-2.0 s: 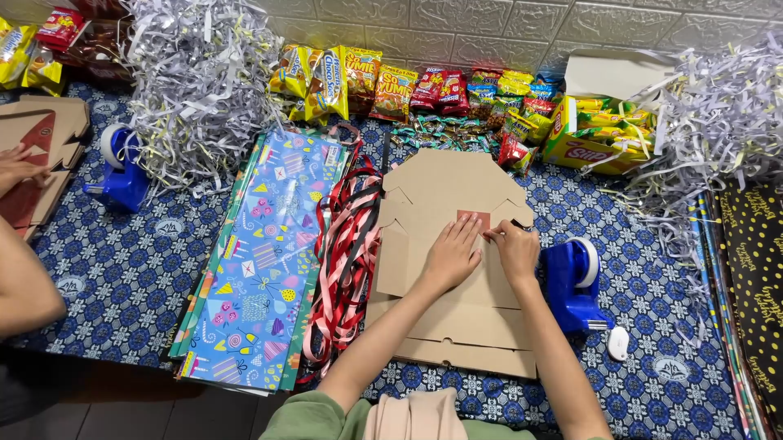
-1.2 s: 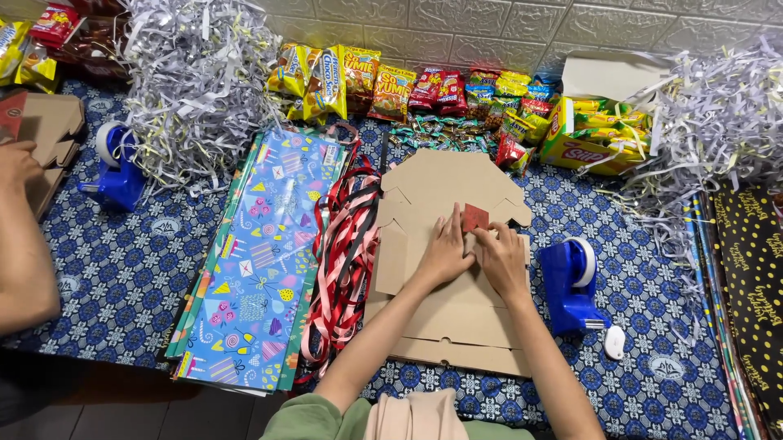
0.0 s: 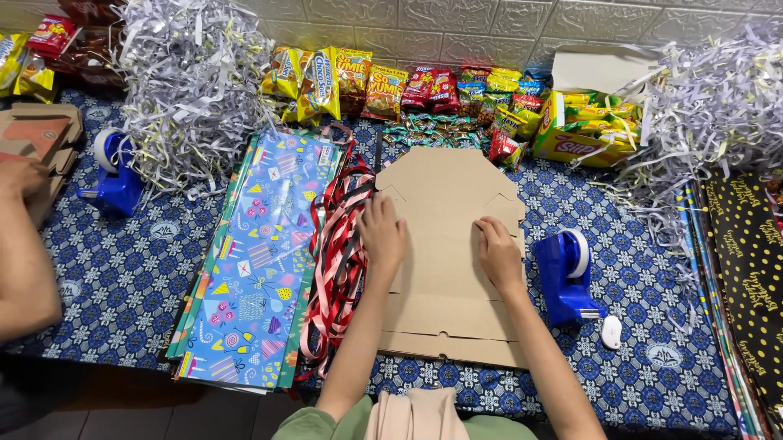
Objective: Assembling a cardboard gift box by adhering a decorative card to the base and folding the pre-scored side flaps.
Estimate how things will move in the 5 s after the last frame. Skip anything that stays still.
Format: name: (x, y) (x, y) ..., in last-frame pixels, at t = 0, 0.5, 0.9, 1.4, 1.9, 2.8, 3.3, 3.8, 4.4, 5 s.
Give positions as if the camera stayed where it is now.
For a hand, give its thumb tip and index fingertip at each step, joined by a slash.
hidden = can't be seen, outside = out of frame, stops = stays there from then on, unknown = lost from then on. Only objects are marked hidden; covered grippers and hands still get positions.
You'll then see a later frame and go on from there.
left hand: (402, 221)/(388, 200) (399, 222)/(361, 197) (399, 223)/(371, 208) (402, 220)/(408, 206) (406, 225)/(407, 205) (426, 241)/(421, 225) (413, 239)/(404, 219) (426, 243)/(410, 219) (418, 253)/(407, 224) (414, 252)/(404, 226)
right hand: (483, 235)/(476, 224) (481, 234)/(476, 224) (480, 234)/(475, 224) (472, 236)/(458, 224) (473, 238)/(457, 225) (431, 211)/(436, 217) (428, 219)/(439, 213) (431, 222)/(433, 197) (424, 226)/(405, 210) (411, 222)/(403, 207)

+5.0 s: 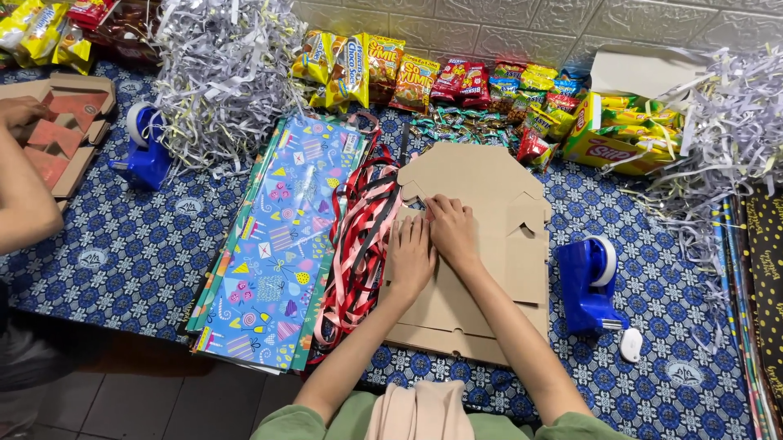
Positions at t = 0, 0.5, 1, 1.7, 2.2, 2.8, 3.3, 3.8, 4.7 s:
right hand: (435, 218)/(427, 202) (436, 219)/(428, 201) (439, 218)/(425, 212) (438, 223)/(426, 219) (441, 233)/(426, 226) (443, 235)/(425, 221) (445, 232)/(435, 202) (440, 221)/(428, 195) (440, 224)/(429, 201)

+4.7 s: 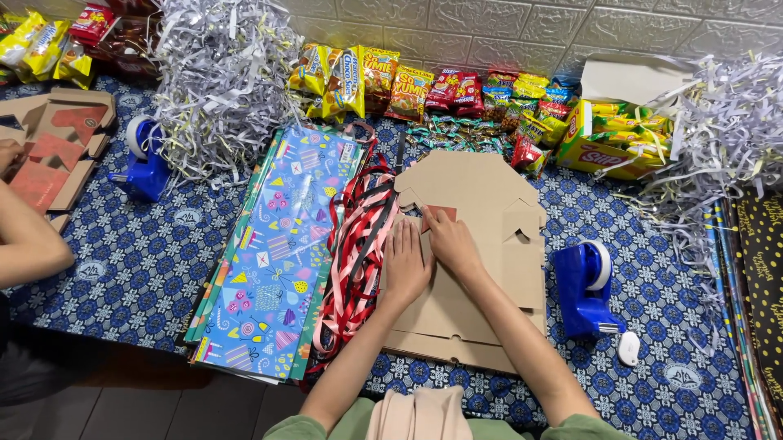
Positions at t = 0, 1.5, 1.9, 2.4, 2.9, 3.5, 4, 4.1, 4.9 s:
left hand: (433, 256)/(414, 226) (434, 256)/(415, 226) (436, 256)/(416, 227) (435, 257)/(412, 223) (432, 258)/(415, 219) (434, 255)/(438, 232) (448, 258)/(445, 231) (454, 255)/(448, 229) (478, 239)/(467, 213)
right hand: (436, 230)/(425, 208) (440, 245)/(423, 233) (438, 244)/(423, 232) (430, 247)/(439, 216) (424, 250)/(424, 219) (441, 235)/(446, 210) (471, 242)/(474, 206) (477, 243)/(485, 206) (520, 217)/(538, 193)

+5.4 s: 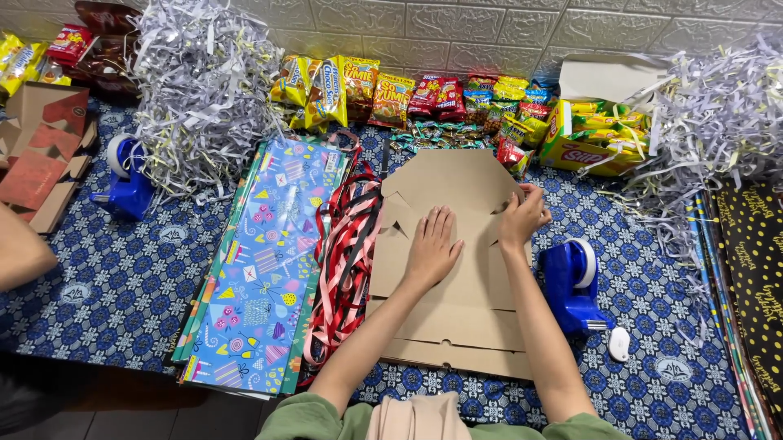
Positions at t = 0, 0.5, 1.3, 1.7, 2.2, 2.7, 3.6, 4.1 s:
brown die-cut cardboard box blank: (450, 252) (447, 261) (451, 275) stops
left hand: (464, 241)/(451, 215) (461, 236)/(453, 206) (471, 244)/(473, 221) (471, 246)/(481, 222) (477, 241)/(482, 220) (478, 241)/(481, 221) (476, 243)/(481, 215) (464, 236)/(463, 206)
right hand: (515, 196)/(521, 189) (515, 196)/(512, 181) (498, 210)/(507, 204) (495, 213)/(499, 204) (502, 197)/(496, 206) (490, 211)/(486, 208) (497, 212)/(495, 206) (483, 217)/(482, 209)

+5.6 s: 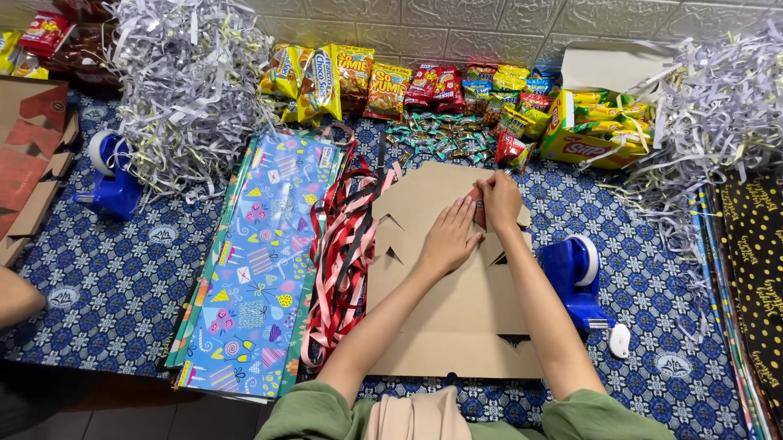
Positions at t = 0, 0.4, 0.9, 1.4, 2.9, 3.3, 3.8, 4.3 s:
right hand: (477, 183)/(487, 187) (477, 190)/(488, 192) (480, 205)/(492, 207) (482, 219)/(494, 220) (485, 206)/(495, 210) (484, 194)/(492, 199) (478, 181)/(487, 186) (477, 178)/(486, 181)

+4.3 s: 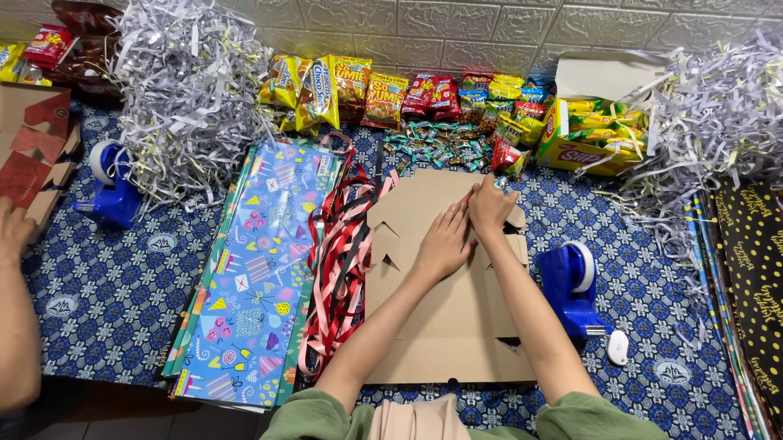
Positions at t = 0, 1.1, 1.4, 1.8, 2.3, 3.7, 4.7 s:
left hand: (476, 240)/(468, 211) (468, 240)/(480, 215) (472, 241)/(487, 215) (475, 239)/(486, 212) (481, 240)/(475, 206) (420, 208)/(423, 198) (412, 224)/(390, 206)
right hand: (474, 185)/(483, 189) (480, 227)/(492, 195) (489, 220)/(508, 197) (502, 218)/(512, 207) (497, 213)/(484, 207) (499, 228)/(493, 190) (420, 226)/(422, 202)

